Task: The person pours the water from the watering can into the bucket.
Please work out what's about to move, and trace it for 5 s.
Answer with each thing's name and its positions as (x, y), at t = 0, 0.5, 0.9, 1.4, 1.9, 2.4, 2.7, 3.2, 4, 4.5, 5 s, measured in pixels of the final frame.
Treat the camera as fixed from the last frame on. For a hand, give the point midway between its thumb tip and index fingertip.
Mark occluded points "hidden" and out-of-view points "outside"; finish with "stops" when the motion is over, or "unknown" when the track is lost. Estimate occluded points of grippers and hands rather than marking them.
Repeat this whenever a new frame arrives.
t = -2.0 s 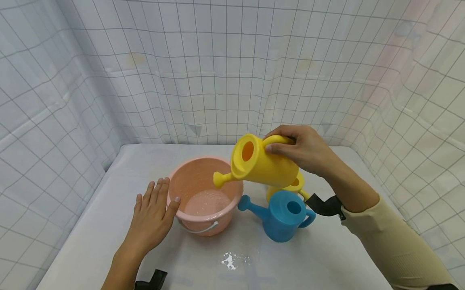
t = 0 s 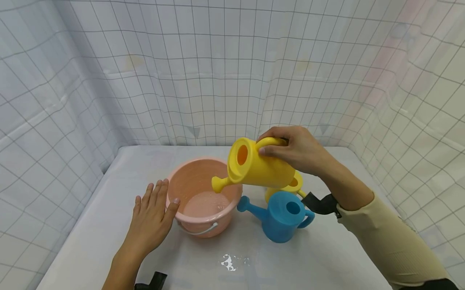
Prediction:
large yellow watering can: (259, 165) (259, 166) (259, 165) (259, 165) (259, 166) (261, 166) (261, 165) (263, 164) (265, 165) (266, 165) (268, 168)
right hand: (250, 148) (251, 149) (250, 149) (251, 149) (251, 149) (254, 149) (256, 148) (260, 146) (267, 146) (272, 148) (276, 151)

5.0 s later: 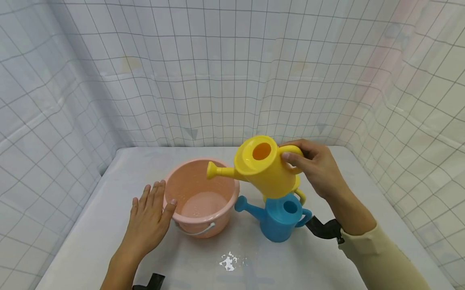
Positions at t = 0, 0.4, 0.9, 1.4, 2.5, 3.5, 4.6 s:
large yellow watering can: (266, 168) (267, 170) (269, 172) (272, 177) (270, 195) (269, 214) (262, 239)
right hand: (274, 151) (278, 153) (283, 157) (288, 164) (289, 186) (289, 207) (281, 229)

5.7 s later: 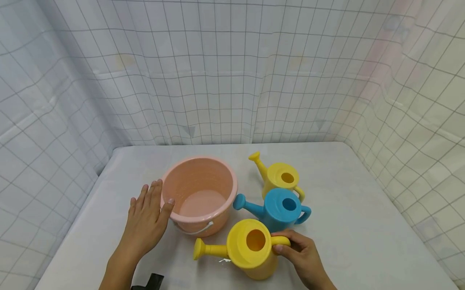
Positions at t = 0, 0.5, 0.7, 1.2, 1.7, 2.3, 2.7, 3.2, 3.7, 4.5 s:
large yellow watering can: (251, 249) (248, 250) (245, 250) stops
right hand: (266, 238) (260, 239) (258, 239) (258, 239) (257, 242) (255, 244) (256, 244) (261, 240) (272, 235) (294, 223)

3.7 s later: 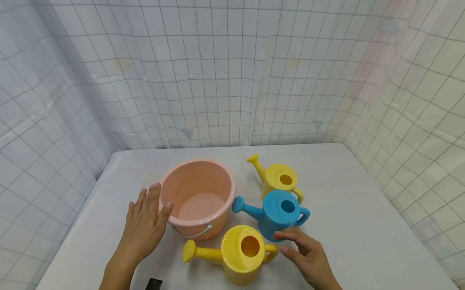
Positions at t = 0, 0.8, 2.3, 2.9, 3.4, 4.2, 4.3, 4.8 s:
right hand: (271, 237) (293, 224) (301, 210) (295, 212) (290, 215) stops

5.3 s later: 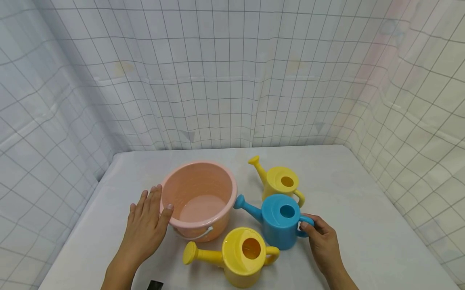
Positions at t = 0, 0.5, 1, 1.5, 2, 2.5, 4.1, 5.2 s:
blue watering can: (280, 221) (284, 222) (291, 217) (297, 209) (296, 198) (289, 190) (271, 176) (261, 168)
right hand: (293, 218) (295, 217) (305, 213) (313, 205) (313, 194) (306, 183) (282, 161) (267, 151)

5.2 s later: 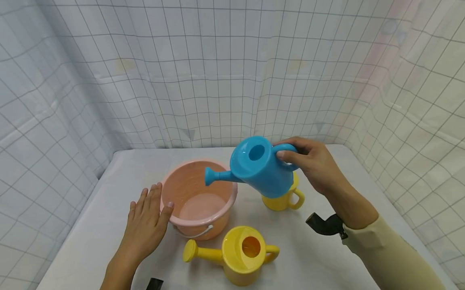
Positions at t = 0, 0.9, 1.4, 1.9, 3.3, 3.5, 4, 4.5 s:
right hand: (268, 150) (259, 147) stops

